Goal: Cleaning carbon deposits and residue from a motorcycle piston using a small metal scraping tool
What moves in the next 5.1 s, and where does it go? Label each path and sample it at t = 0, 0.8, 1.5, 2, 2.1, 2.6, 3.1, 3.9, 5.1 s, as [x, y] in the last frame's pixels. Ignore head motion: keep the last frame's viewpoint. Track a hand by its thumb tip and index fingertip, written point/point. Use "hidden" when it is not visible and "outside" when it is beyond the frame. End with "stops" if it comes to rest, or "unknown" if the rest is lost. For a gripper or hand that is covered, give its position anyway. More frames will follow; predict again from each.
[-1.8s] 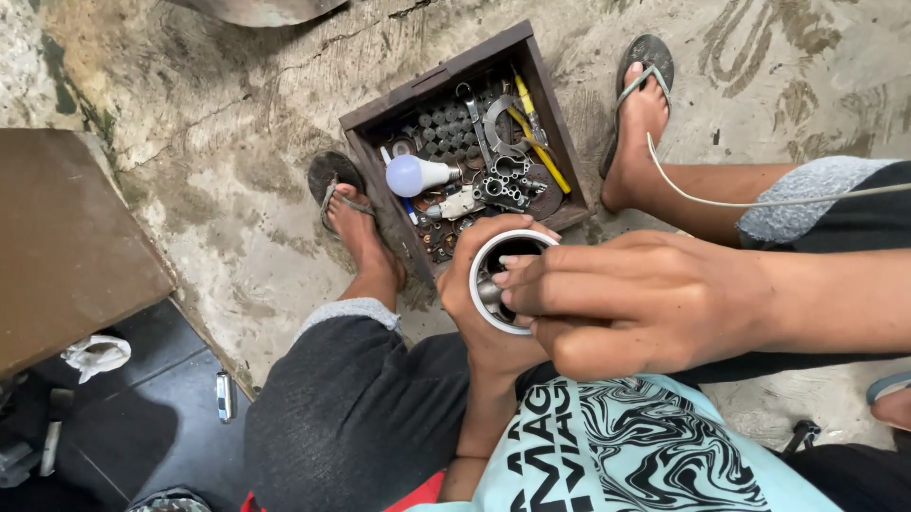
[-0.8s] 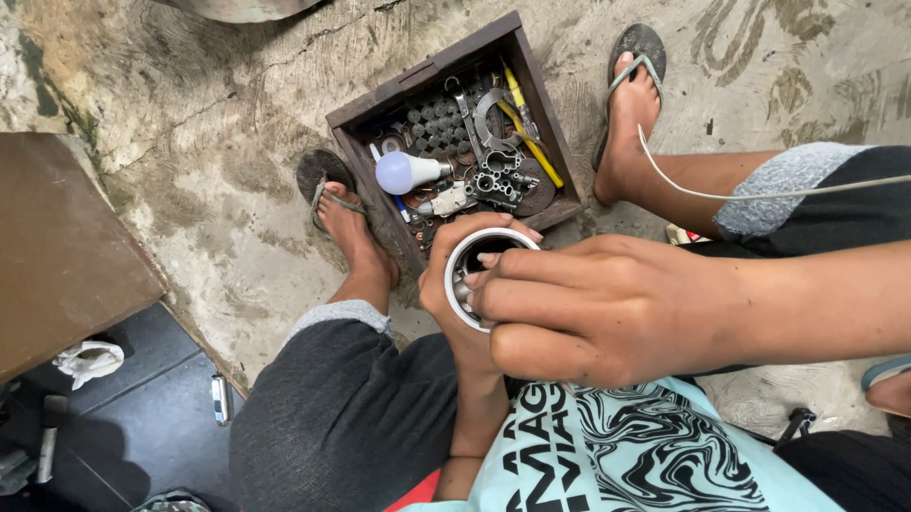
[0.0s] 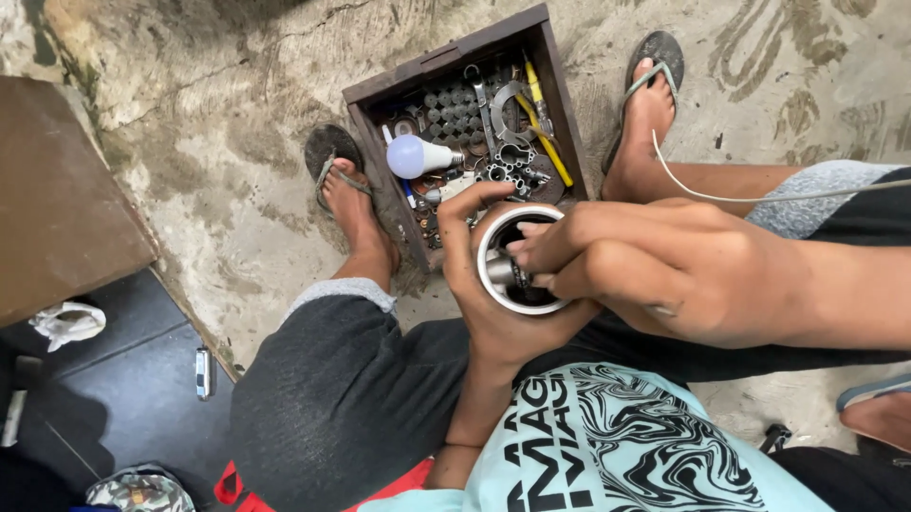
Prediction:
silver motorcycle piston: [525, 259] [531, 272] [529, 268] [527, 256] [526, 255] [531, 256] [526, 258] [528, 261] [541, 275]
thin metal scraping tool: [659, 309] [668, 304] [675, 281] [657, 313] [655, 310] [642, 280] [652, 284] [639, 289] [686, 280]
left hand: [593, 282]/[504, 186] [597, 295]/[508, 186] [590, 290]/[497, 179] [591, 279]/[509, 173] [589, 278]/[506, 172] [593, 286]/[550, 209] [592, 290]/[551, 216] [588, 293]/[548, 216] [606, 303]/[554, 220]
right hand: [575, 275]/[580, 280] [575, 283]/[580, 284] [567, 281]/[581, 276] [570, 296]/[573, 278] [568, 289]/[582, 280] [557, 267]/[585, 264] [569, 253]/[595, 261] [568, 270]/[580, 271] [591, 257]/[598, 279]

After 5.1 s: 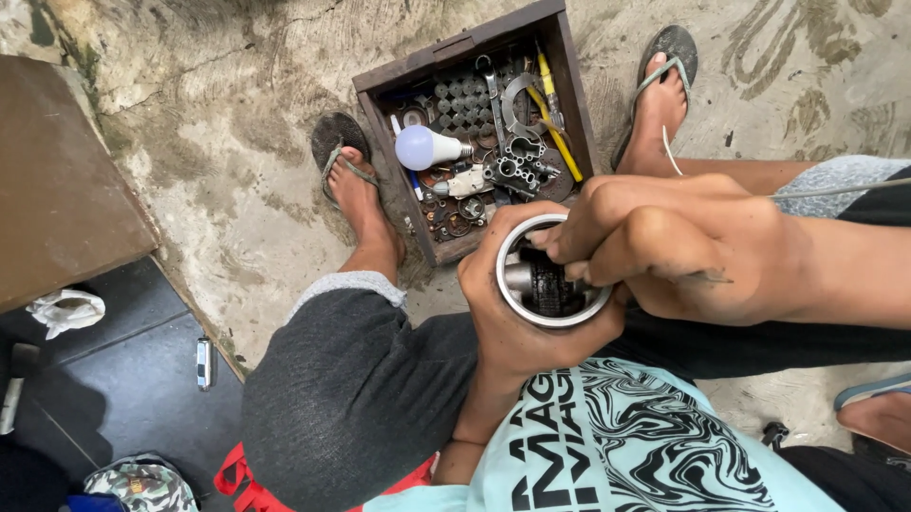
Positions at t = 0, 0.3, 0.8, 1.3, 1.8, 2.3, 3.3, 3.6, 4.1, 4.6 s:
thin metal scraping tool: [703, 276] hidden hidden hidden hidden [658, 399] [663, 382] [664, 381] [659, 386] [661, 394]
left hand: [617, 299]/[567, 214] [608, 310]/[569, 220] [607, 314]/[567, 225] [592, 308]/[572, 222] [603, 298]/[578, 224] [589, 279]/[574, 213] [593, 296]/[575, 215] [595, 293]/[573, 215] [590, 288]/[575, 215] [590, 287]/[573, 215]
right hand: [604, 252]/[613, 275] [594, 284]/[612, 292] [594, 283]/[611, 291] [582, 330]/[617, 319] [573, 333]/[616, 344] [573, 329]/[621, 343] [577, 313]/[598, 308] [581, 311]/[593, 303] [577, 311]/[582, 307] [572, 311]/[594, 312]

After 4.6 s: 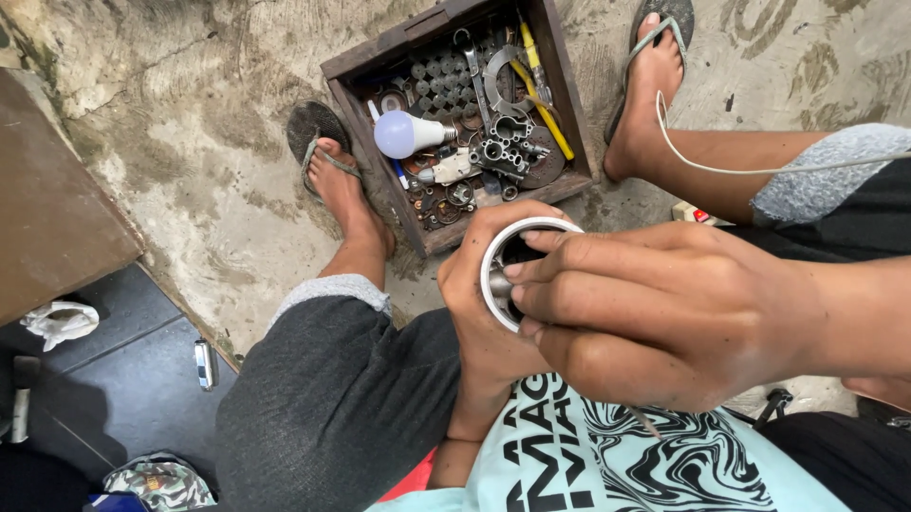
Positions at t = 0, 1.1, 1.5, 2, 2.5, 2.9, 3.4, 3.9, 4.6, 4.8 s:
silver motorcycle piston: [534, 277] [533, 270] [535, 269] [540, 267] [542, 265] stops
thin metal scraping tool: [643, 421] [652, 418] [658, 422] [670, 417] [678, 415] [682, 413] [687, 414] [687, 408] [681, 405] [680, 404]
left hand: [573, 295]/[552, 222] [564, 275]/[506, 212] [564, 265]/[510, 213] [566, 267]/[513, 208] [568, 270]/[517, 208] [571, 261]/[517, 206] [574, 258]/[521, 207] [581, 265]/[525, 208] [573, 255]/[524, 209] [575, 254]/[525, 207]

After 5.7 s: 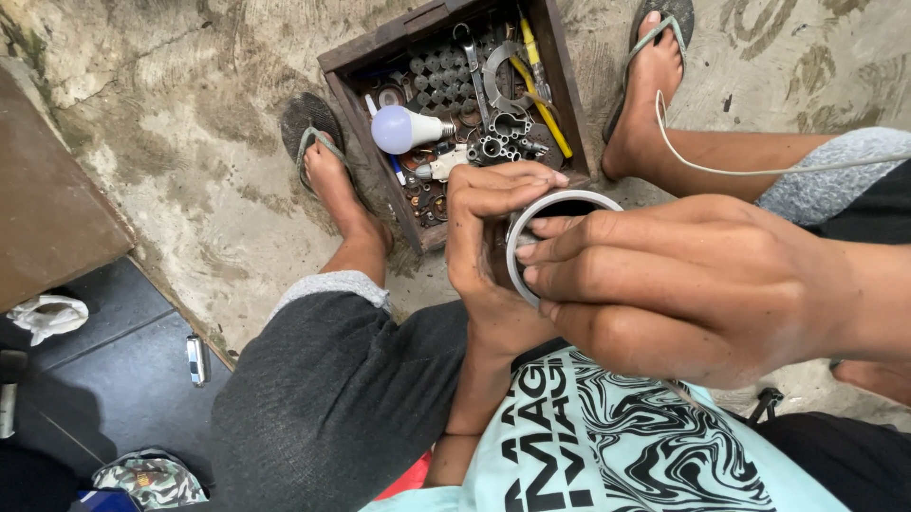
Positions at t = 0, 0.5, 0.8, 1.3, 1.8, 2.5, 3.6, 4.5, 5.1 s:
silver motorcycle piston: [561, 250] [549, 248] [557, 276] [574, 281] [577, 288] [578, 289] [563, 329] [543, 379] [550, 384]
thin metal scraping tool: [683, 395] [527, 255] [540, 256] hidden hidden [808, 345] [576, 338] [546, 387] [549, 397]
left hand: [582, 240]/[537, 192] [607, 309]/[567, 174] [633, 306]/[543, 210] [631, 300]/[529, 217] [638, 303]/[519, 216] [638, 303]/[521, 209] [511, 292]/[398, 141] [367, 117]/[310, 135] [356, 115]/[309, 131]
right hand: [569, 320]/[578, 308] [607, 322]/[594, 300] [592, 294]/[627, 292] [603, 290]/[637, 292] [657, 327]/[665, 307] [637, 302]/[651, 299] [554, 388]/[553, 238] [552, 436]/[531, 320] [565, 439]/[537, 330]

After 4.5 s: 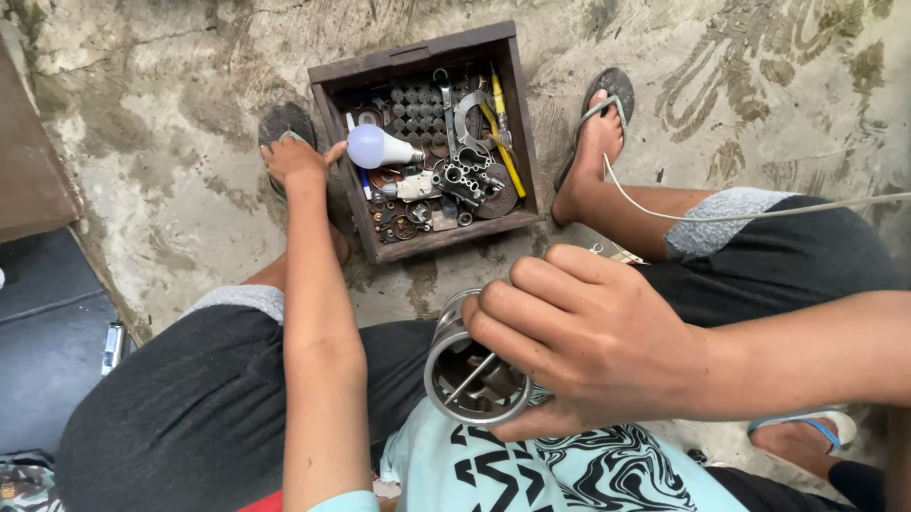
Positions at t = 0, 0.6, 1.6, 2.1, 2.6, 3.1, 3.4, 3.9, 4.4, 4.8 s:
thin metal scraping tool: [478, 371] [481, 382] [474, 383] [474, 382] [480, 380] [478, 382] [476, 384] [476, 383] [478, 388] [481, 394]
left hand: [350, 145]/[292, 153] [341, 141]/[291, 149] [343, 142]/[303, 160] [345, 143]/[296, 165] [342, 145]/[296, 156] [341, 143]/[299, 157] [341, 145]/[304, 164] [341, 146]/[309, 174] [342, 144]/[306, 157] [341, 145]/[306, 152]
right hand: [479, 419]/[472, 310] [491, 425]/[476, 320] [483, 430]/[469, 322] [485, 428]/[470, 322] [481, 425]/[472, 315] [483, 423]/[471, 316] [485, 428]/[466, 318] [484, 425]/[467, 317] [495, 428]/[467, 325] [486, 427]/[470, 324]

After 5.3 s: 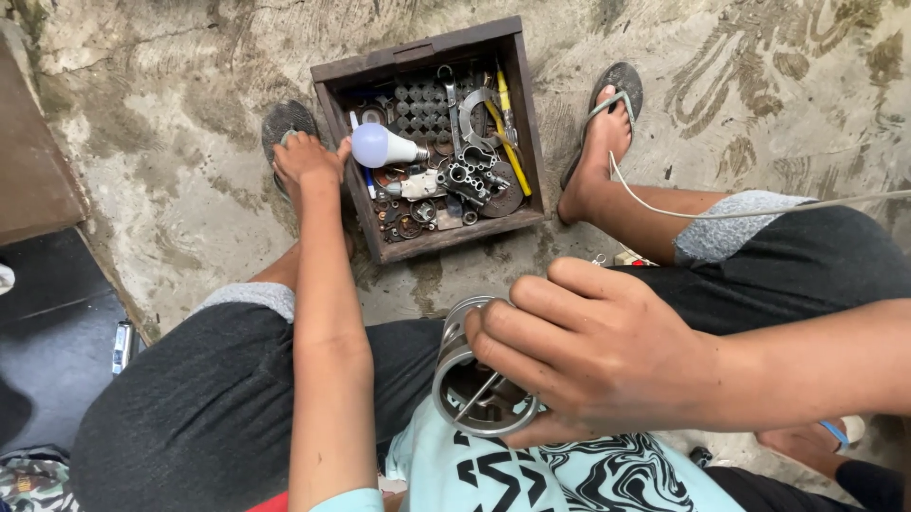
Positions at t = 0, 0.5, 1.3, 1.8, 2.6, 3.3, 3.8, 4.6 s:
silver motorcycle piston: [485, 373] [484, 374] [481, 384] [460, 359] [475, 260] [474, 254] [470, 255] [464, 250]
thin metal scraping tool: [484, 390] [482, 389] [475, 409] [457, 368] [474, 260] [458, 244] [451, 245] [617, 217]
left hand: [349, 136]/[309, 145] [347, 138]/[314, 165] [340, 140]/[304, 149] [311, 62]/[324, 44] [416, 209]/[496, 187] [409, 212]/[485, 176] [406, 215]/[473, 174] [402, 194]/[495, 200]
right hand: [487, 421]/[473, 323] [486, 423]/[469, 320] [487, 435]/[468, 346] [463, 417]/[451, 295] [513, 301]/[469, 202] [501, 288]/[467, 194] [499, 296]/[463, 192] [555, 236]/[529, 242]

